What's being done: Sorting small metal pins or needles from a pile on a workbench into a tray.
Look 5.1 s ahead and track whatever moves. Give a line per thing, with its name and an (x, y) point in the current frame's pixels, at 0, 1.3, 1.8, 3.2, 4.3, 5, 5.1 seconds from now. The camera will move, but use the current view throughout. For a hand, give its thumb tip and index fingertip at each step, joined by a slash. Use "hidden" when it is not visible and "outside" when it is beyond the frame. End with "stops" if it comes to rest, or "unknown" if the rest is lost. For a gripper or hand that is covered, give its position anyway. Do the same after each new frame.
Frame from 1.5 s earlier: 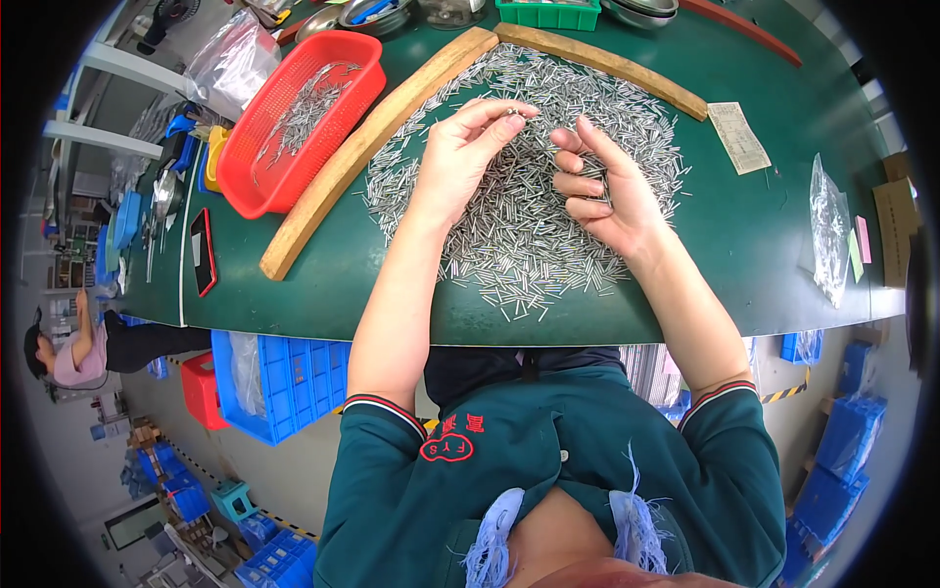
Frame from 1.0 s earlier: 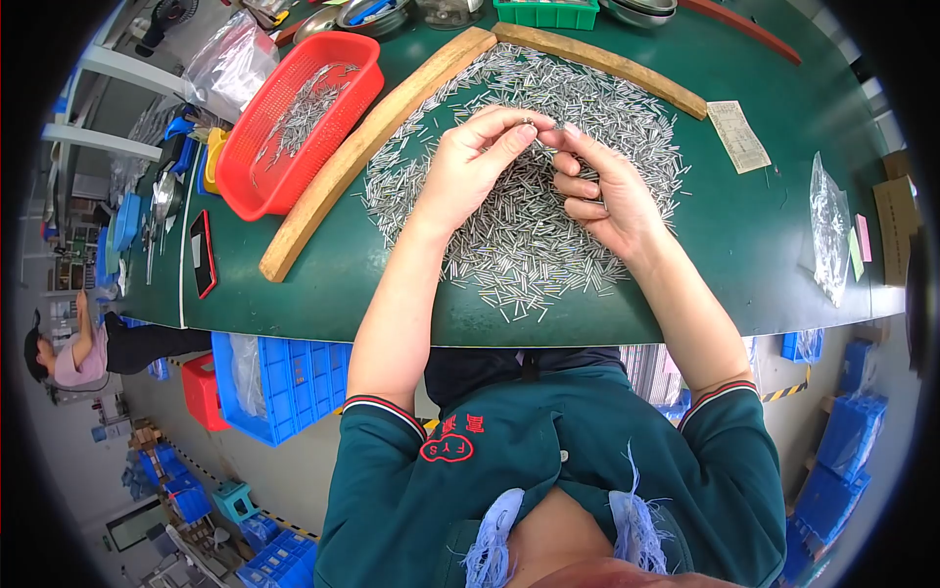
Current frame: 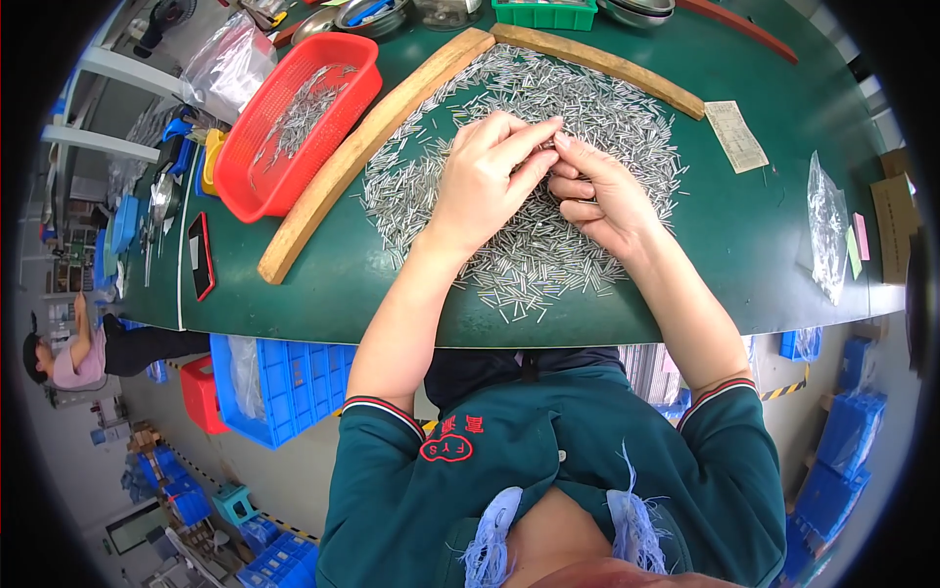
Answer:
bunch of small metal pins: (585, 178) (624, 178) (609, 177) (587, 180) (598, 187) (610, 170) (611, 166)
left hand: (549, 159)/(557, 128) (517, 141)/(496, 131) (524, 140)/(526, 123) (559, 157)/(563, 116) (564, 158)/(565, 128) (594, 167)/(584, 141) (595, 164)/(585, 139)
right hand: (561, 135)/(555, 147) (616, 106)/(631, 147) (596, 115)/(582, 132) (565, 134)/(568, 167) (569, 138)/(551, 145) (598, 124)/(592, 140) (598, 122)/(595, 139)

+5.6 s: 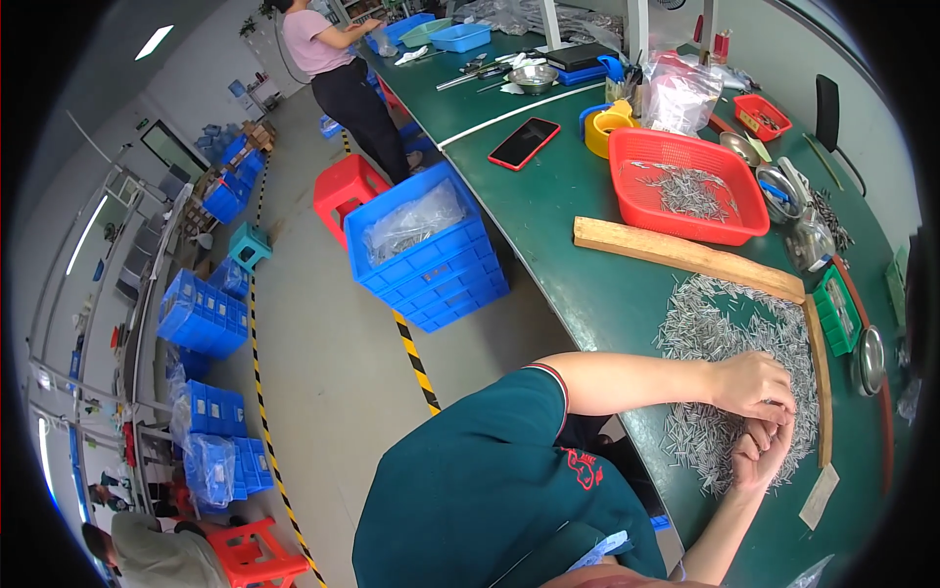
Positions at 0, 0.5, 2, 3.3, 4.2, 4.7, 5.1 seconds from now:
bunch of small metal pins: (770, 437) (771, 435) (780, 431) (747, 201) hidden hidden hidden
left hand: (777, 425)/(785, 410) (779, 421)/(784, 402) (781, 422)/(788, 405) (779, 403)/(785, 397) (764, 358)/(772, 342) (756, 388)/(776, 361) (703, 409)/(764, 360)
right hand: (789, 409)/(781, 414) (793, 407)/(789, 407) (803, 408)/(796, 402) (769, 174)/(752, 184) (780, 368)/(800, 349) (719, 463)/(783, 432) (707, 425)/(773, 379)

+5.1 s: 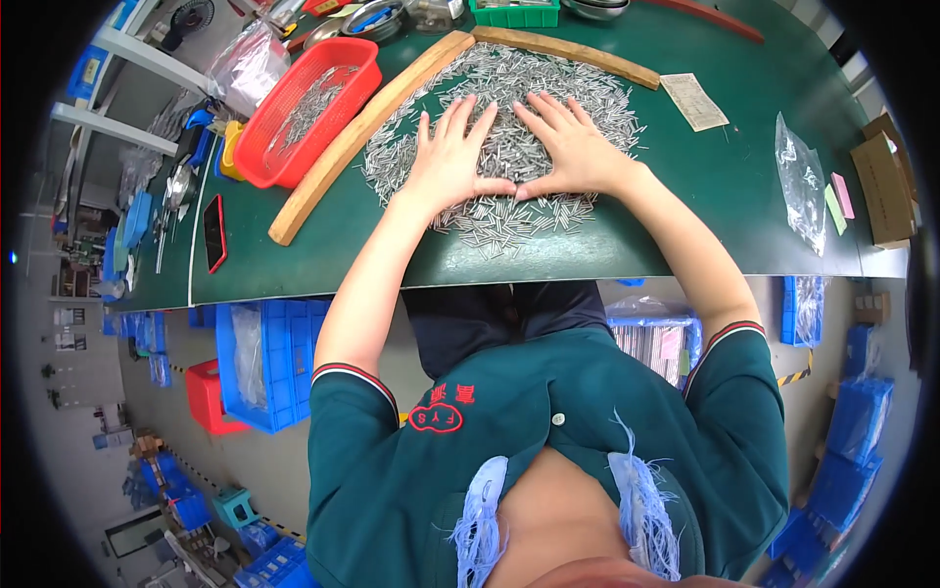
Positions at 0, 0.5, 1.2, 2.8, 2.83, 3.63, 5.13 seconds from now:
small bunch of metal pins: hidden hidden hidden (508, 108) (509, 110) (518, 104) (537, 109)
left hand: (507, 189)/(493, 104) (500, 106)/(476, 77) (475, 168)/(475, 137) (504, 112)/(511, 94) (507, 114)/(512, 95) (518, 114)/(522, 92) (535, 124)/(537, 101)
right hand: (522, 192)/(517, 103) (515, 99)/(520, 77) (522, 94)/(520, 71) (519, 111)/(517, 108) (519, 111)/(517, 109) (522, 99)/(519, 118) (537, 114)/(540, 120)

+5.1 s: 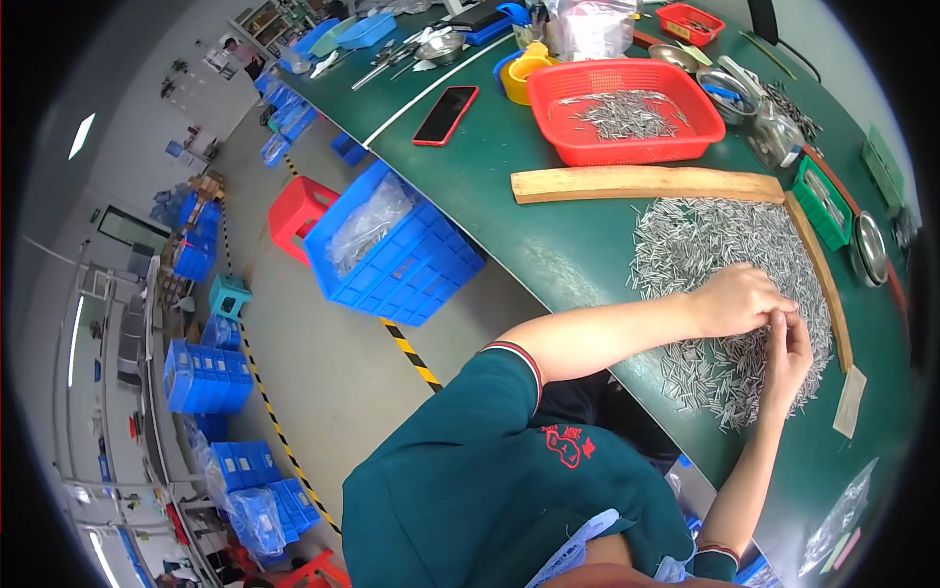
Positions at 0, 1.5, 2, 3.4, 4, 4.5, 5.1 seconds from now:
small bunch of metal pins: (781, 312) (782, 319) (784, 313) (766, 297) stops
left hand: (773, 324)/(789, 310) (781, 312)/(791, 303) (774, 319)/(790, 306) (756, 299)/(763, 290) (762, 306)/(774, 294) (760, 302)/(780, 286) (762, 301)/(780, 283)

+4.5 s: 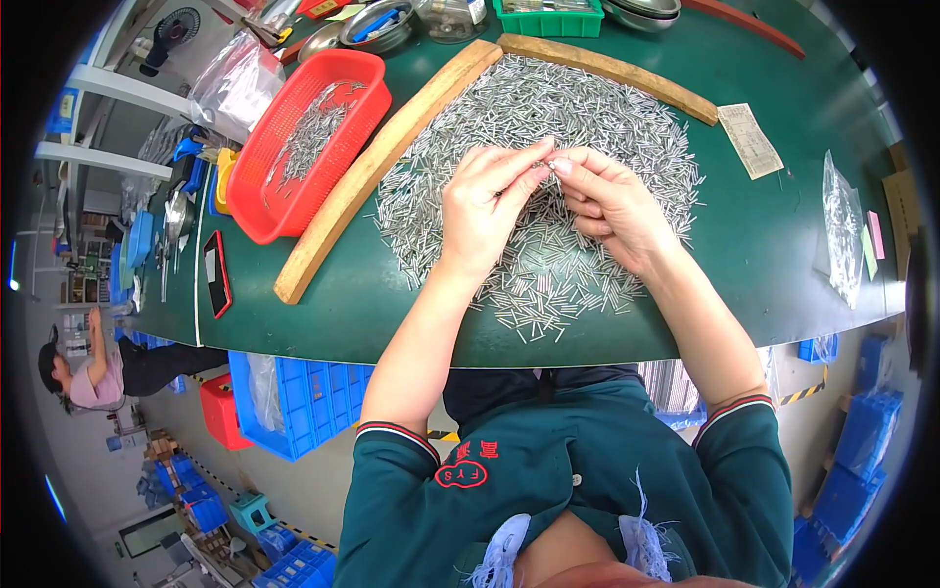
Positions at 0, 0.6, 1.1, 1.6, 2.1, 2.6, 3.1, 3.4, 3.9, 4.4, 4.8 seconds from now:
small bunch of metal pins: (549, 165) (548, 162) (545, 160) (548, 160) (574, 198) (609, 164) (604, 163) (577, 175) (591, 172) (594, 164) (603, 158)
left hand: (543, 175)/(547, 141) (544, 173)/(545, 139) (540, 169)/(539, 137) (541, 169)/(542, 137) (560, 189)/(557, 153) (511, 195)/(476, 171) (536, 191)/(531, 176) (538, 171)/(540, 151) (560, 169)/(563, 149) (568, 168)/(568, 151) (556, 155)/(556, 145)
right hand: (558, 161)/(548, 168) (562, 159)/(548, 166) (560, 169)/(546, 156) (568, 165)/(548, 163) (576, 145)/(551, 158) (611, 126)/(582, 130) (605, 128)/(581, 135) (567, 156)/(557, 165) (580, 157)/(573, 160) (590, 142)/(585, 153) (599, 134)/(589, 144)

